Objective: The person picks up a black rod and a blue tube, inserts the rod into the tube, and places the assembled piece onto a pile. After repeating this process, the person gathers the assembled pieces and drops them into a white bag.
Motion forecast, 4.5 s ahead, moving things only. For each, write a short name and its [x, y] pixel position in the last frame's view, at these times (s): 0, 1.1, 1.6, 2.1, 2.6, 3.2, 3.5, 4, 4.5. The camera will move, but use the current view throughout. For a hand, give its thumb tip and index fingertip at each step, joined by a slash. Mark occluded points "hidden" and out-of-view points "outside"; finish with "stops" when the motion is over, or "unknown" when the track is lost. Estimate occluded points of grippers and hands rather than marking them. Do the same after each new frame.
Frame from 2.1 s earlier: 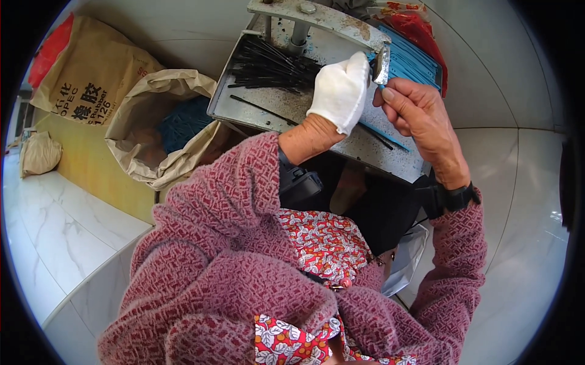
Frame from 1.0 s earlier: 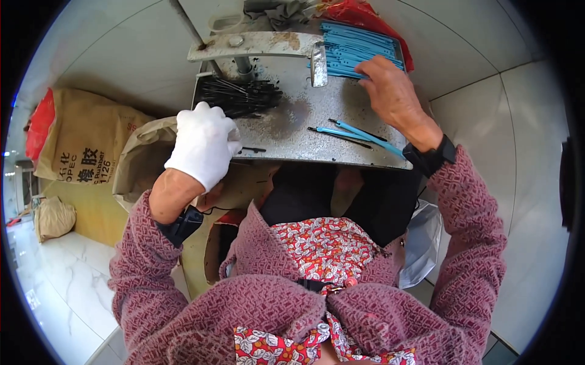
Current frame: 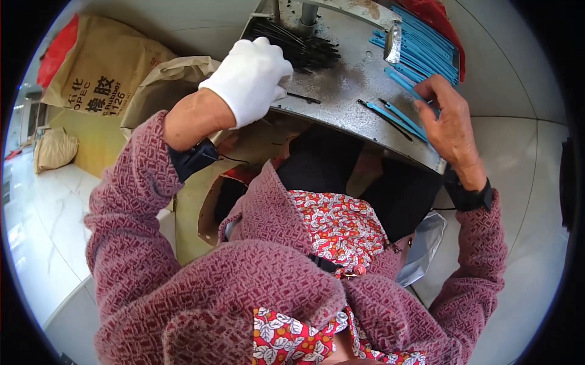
blue plastic tube: [411, 89] [379, 115] [388, 112] [394, 87] [393, 73] [397, 72] [391, 67] [406, 109] [409, 121]
thin black rod: [296, 96] [309, 84] [332, 75] [358, 56] [372, 55] [380, 48] [380, 40] hidden hidden
left hand: [281, 89]/[279, 82] [283, 86]/[287, 80] [318, 85]/[313, 79] [351, 63]/[354, 58] [362, 61]/[367, 58] [374, 41]/[381, 63] [367, 29]/[377, 58] [321, 80]/[321, 76] [277, 68]/[278, 65]
right hand: [421, 103]/[423, 92] [385, 132]/[381, 121] [400, 123]/[391, 119] [402, 95]/[391, 103] [401, 77]/[390, 89] [404, 76]/[395, 90] [394, 73]/[390, 87] [411, 107]/[404, 106] [425, 98]/[426, 88]

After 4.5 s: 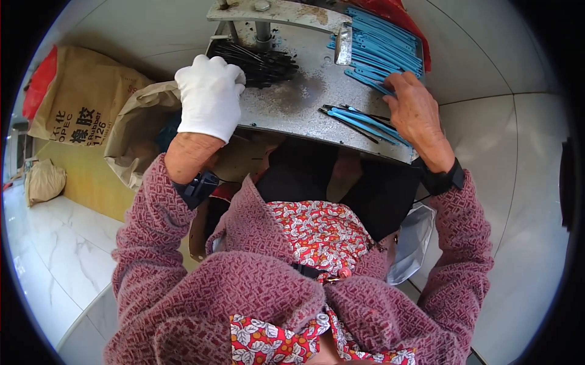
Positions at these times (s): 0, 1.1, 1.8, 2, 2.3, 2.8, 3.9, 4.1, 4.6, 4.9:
blue plastic tube: [373, 84] [362, 112] [353, 82] [356, 75] [345, 71] [382, 122] [377, 125] hidden hidden hidden
thin black rod: hidden [305, 68] [328, 55] [337, 52] [331, 47] [371, 113] [370, 117] hidden hidden hidden
blue plastic tube: hidden hidden hidden hidden hidden hidden [394, 93] [387, 120] [359, 92] [353, 86]
thin black rod: hidden hidden hidden hidden hidden hidden [310, 74] [315, 70] [320, 67] [323, 65]
left hand: [237, 85]/[239, 83] [296, 80]/[300, 72] [321, 58]/[327, 71] [325, 49]/[334, 67] [319, 42]/[333, 66] [265, 92]/[263, 87] [295, 86]/[301, 74] [301, 82]/[308, 73] [307, 71]/[314, 69] [311, 70]/[316, 66]
right hand: [390, 95]/[389, 86] [357, 110]/[341, 101] [352, 79]/[338, 84] [358, 75]/[347, 85] [346, 73]/[340, 85] [373, 102]/[373, 106] [401, 98]/[398, 90] [376, 105]/[374, 102] [361, 96]/[349, 88] [356, 86]/[341, 81]

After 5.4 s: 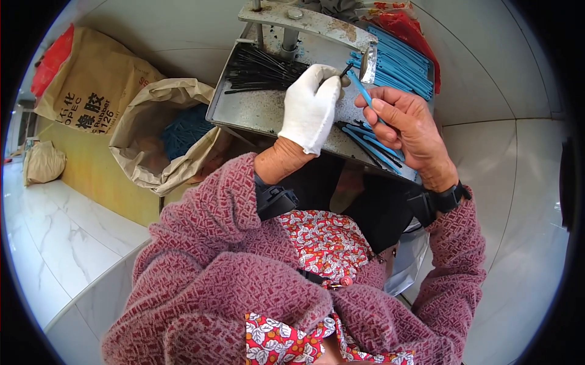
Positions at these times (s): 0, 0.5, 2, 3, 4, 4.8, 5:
blue plastic tube: [369, 100] [367, 92] [385, 135] hidden hidden hidden hidden
thin black rod: [344, 73] [353, 62] [369, 125] hidden hidden hidden hidden
blue plastic tube: hidden hidden [388, 99] [368, 127] [362, 90] [392, 118] [397, 129]
thin black rod: hidden hidden hidden [327, 83] [353, 65] hidden hidden
thin black rod: hidden hidden hidden [249, 103] [249, 103] [281, 99] [291, 99]
left hand: [336, 75]/[342, 82] [341, 56]/[349, 80] [252, 93]/[256, 91] [317, 89]/[325, 87] [340, 59]/[349, 82] [267, 102]/[267, 93] [273, 100]/[271, 96]
right hand: [375, 101]/[359, 101] [375, 99]/[363, 105] [403, 105]/[402, 99] [371, 131]/[358, 116] [366, 94]/[358, 104] [401, 116]/[397, 106] [403, 104]/[399, 91]

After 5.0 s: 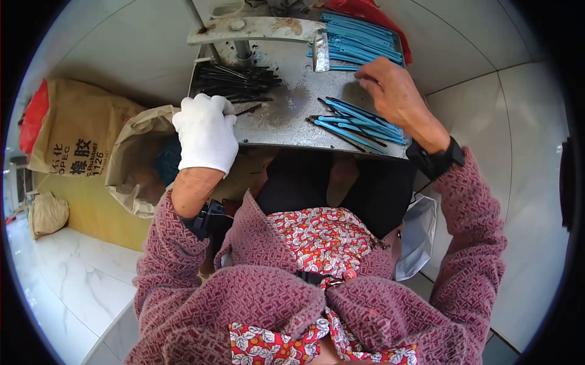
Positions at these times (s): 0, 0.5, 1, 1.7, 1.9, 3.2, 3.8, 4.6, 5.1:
blue plastic tube: [352, 68] [341, 83] [319, 103] [314, 87] [314, 86] [369, 101] [369, 101] hidden hidden
thin black rod: [243, 112] [263, 94] [286, 86] [297, 63] [303, 63] [356, 102] [356, 102] hidden hidden
blue plastic tube: hidden hidden hidden hidden hidden [361, 73] [355, 81] [355, 91] [346, 128]
thin black rod: hidden hidden hidden hidden hidden [262, 98] [255, 98] [270, 98] [284, 88]
blue plastic tube: hidden hidden hidden hidden hidden hidden [369, 73] [315, 93] [315, 93]
left hand: [230, 117]/[226, 113] [252, 106]/[254, 96] [284, 99]/[281, 91] [278, 60]/[295, 81] [282, 58]/[302, 76] [242, 94]/[241, 91] [237, 96]/[235, 91] [258, 106]/[261, 99] [275, 98]/[278, 94]
right hand: [365, 85]/[359, 72] [354, 88]/[350, 79] [328, 106]/[323, 106] [321, 91]/[318, 102] [320, 91]/[315, 100] [375, 76]/[368, 64] [374, 86]/[374, 75] [369, 95]/[366, 89] [340, 114]/[329, 109]

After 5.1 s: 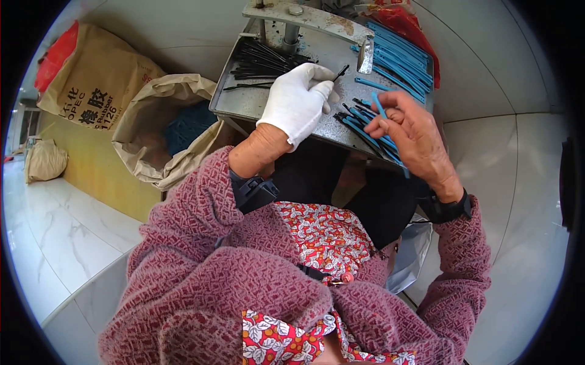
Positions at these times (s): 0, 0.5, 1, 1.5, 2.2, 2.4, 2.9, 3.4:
blue plastic tube: [388, 130] [376, 97] [377, 97] [365, 82] [393, 97] [391, 114] [383, 108] hidden
thin black rod: [336, 77] [347, 77] [354, 67] [357, 60] [386, 93] [381, 111] [374, 106] hidden
thin black rod: [251, 86] [251, 86] [251, 86] [251, 86] [251, 86] [295, 90] [291, 89] [302, 71]
left hand: [328, 83]/[330, 81] [339, 80]/[343, 80] [344, 61]/[353, 81] [344, 50]/[358, 74] [322, 89]/[322, 83] [280, 90]/[281, 84] [274, 85]/[274, 81] [291, 83]/[289, 72]
right hand: [387, 115]/[377, 108] [376, 89]/[362, 86] [373, 83]/[361, 89] [367, 81]/[358, 88] [396, 101]/[392, 95] [406, 122]/[402, 116] [389, 95]/[385, 85] [381, 104]/[382, 93]

